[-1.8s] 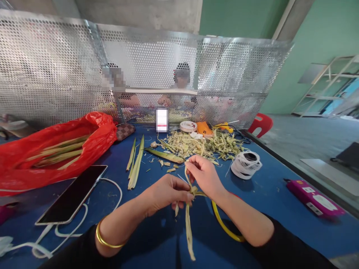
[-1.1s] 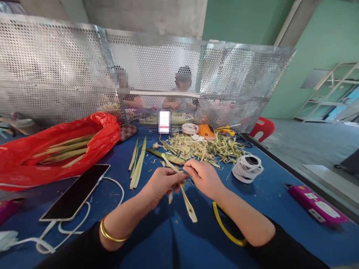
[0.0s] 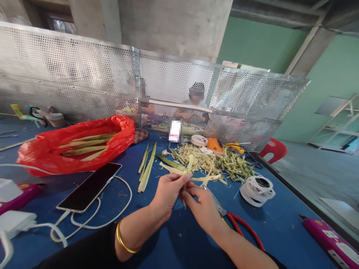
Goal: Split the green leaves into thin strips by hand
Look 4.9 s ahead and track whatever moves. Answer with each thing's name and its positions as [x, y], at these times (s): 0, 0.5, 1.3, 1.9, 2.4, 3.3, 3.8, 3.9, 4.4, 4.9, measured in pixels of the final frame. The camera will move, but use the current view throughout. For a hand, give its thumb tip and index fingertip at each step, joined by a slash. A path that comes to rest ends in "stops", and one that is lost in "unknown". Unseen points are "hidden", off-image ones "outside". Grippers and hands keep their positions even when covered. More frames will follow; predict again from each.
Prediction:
knotted pale green leaf strips: [187, 179] [187, 179] [186, 174] [189, 177] [192, 186] [194, 192] [198, 205] [199, 208] [192, 183] [191, 185]
left hand: [192, 173]/[191, 184] [192, 172]/[191, 181] [189, 173]/[187, 176] [193, 176]/[188, 185] [199, 181]/[195, 192] [201, 184]/[200, 199] [203, 207]/[205, 214] [203, 210]/[205, 217] [196, 176]/[199, 189] [194, 177]/[192, 185]
right hand: [182, 193]/[182, 204] [181, 195]/[180, 207] [197, 182]/[196, 181] [193, 188]/[196, 201] [198, 176]/[196, 183] [209, 169]/[207, 168] [196, 184]/[200, 193] [196, 185]/[201, 194] [213, 168]/[208, 176] [195, 192]/[202, 202]

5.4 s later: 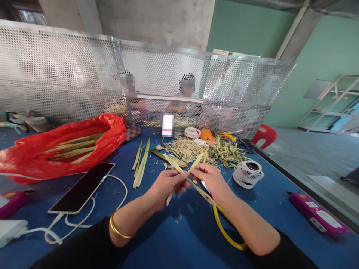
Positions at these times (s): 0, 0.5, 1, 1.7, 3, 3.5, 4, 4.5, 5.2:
knotted pale green leaf strips: [187, 176] [193, 177] [192, 181] [185, 179] [188, 175] [185, 171] [184, 178] [189, 176] [182, 172]
left hand: [191, 174]/[189, 182] [178, 158]/[179, 159] [191, 183]/[193, 188] [183, 174]/[183, 184] [188, 172]/[190, 172] [187, 169]/[185, 169] [187, 174]/[185, 175] [189, 177]/[190, 176] [185, 171]/[178, 169]
right hand: [190, 169]/[191, 176] [194, 165]/[195, 175] [191, 172]/[196, 179] [191, 179]/[187, 182] [191, 172]/[193, 176] [189, 176]/[191, 175] [187, 183]/[181, 179] [193, 171]/[193, 175] [193, 172]/[194, 171]

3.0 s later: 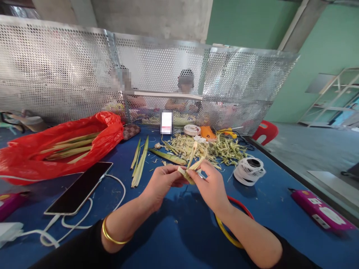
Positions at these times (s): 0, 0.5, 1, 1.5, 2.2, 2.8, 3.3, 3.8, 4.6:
knotted pale green leaf strips: [187, 173] [184, 170] [183, 177] [188, 174] [181, 171] [185, 174] [186, 175] [187, 177] [192, 187]
left hand: [187, 170]/[189, 170] [185, 168]/[185, 167] [186, 173]/[184, 173] [189, 175]/[189, 174] [184, 169]/[177, 167] [187, 175]/[180, 174] [189, 176]/[183, 176] [190, 180]/[185, 173] [192, 189]/[194, 189]
right hand: [190, 170]/[192, 175] [188, 174]/[190, 173] [186, 182]/[180, 178] [193, 169]/[193, 173] [193, 170]/[193, 169] [192, 169]/[192, 172] [190, 172]/[189, 176] [191, 176]/[185, 173] [191, 174]/[193, 178]

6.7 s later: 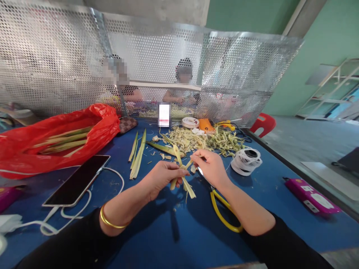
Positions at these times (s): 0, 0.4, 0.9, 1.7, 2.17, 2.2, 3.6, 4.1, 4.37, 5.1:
knotted pale green leaf strips: [184, 171] [175, 161] [175, 160] [175, 158] [178, 162] [179, 162] [185, 173] [187, 176] [188, 180] [172, 159]
left hand: [191, 171]/[189, 176] [181, 158]/[181, 160] [181, 159]/[180, 161] [181, 158]/[178, 157] [186, 162]/[182, 169] [186, 162]/[182, 169] [191, 173]/[189, 180] [197, 176]/[192, 188] [197, 180]/[197, 189] [177, 155]/[182, 160]
right hand: [194, 155]/[194, 159] [183, 171]/[184, 172] [178, 175]/[180, 185] [182, 173]/[183, 175] [186, 167]/[189, 177] [186, 167]/[190, 178] [191, 159]/[192, 161] [185, 167]/[188, 172] [187, 164]/[190, 170] [215, 180]/[220, 178]

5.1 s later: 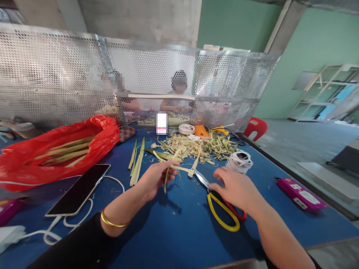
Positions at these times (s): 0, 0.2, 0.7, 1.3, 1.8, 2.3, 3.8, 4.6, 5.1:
knotted pale green leaf strips: [170, 164] [170, 165] [173, 169] [173, 175] [172, 175] [171, 173] [172, 174] [175, 178] [172, 173]
scissors with red and yellow handles: [214, 194] [213, 196] [214, 178] [214, 184] [212, 180] [212, 177] [214, 171] stops
left hand: [174, 160]/[179, 165] [172, 161]/[179, 164] [177, 166]/[181, 166] [177, 171]/[181, 173] [176, 172]/[180, 174] [174, 170]/[179, 169] [170, 168]/[176, 171] [178, 176]/[180, 179] [176, 175]/[175, 170]
right hand: [210, 183]/[215, 181] [220, 200]/[217, 191] [220, 180]/[219, 176] [218, 177]/[220, 177] [218, 177]/[220, 180] [214, 185]/[216, 189] [181, 167]/[181, 171] [182, 166]/[182, 171] [171, 181]/[174, 195]

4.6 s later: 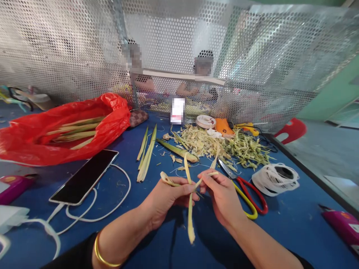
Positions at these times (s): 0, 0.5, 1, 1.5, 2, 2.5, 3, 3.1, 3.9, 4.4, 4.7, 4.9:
knotted pale green leaf strips: [192, 187] [187, 178] [186, 178] [189, 181] [197, 181] [197, 185] [193, 183] [192, 182] [186, 178] [185, 179] [186, 182] [190, 185]
left hand: [197, 186]/[198, 188] [193, 183]/[191, 175] [191, 180]/[187, 174] [195, 182]/[195, 182] [194, 181]/[197, 172] [192, 176]/[191, 174] [196, 183]/[194, 184] [195, 182]/[192, 182] [185, 180]/[186, 177] [185, 182]/[186, 176] [187, 182]/[188, 182] [192, 185]/[193, 184]
right hand: [203, 173]/[200, 178] [186, 190]/[188, 207] [187, 190]/[189, 208] [202, 176]/[199, 182] [212, 169]/[208, 177] [211, 171]/[207, 179] [199, 178]/[197, 181] [196, 183]/[193, 188] [205, 178]/[196, 174] [194, 186]/[192, 189] [198, 184]/[196, 190] [200, 180]/[197, 187]

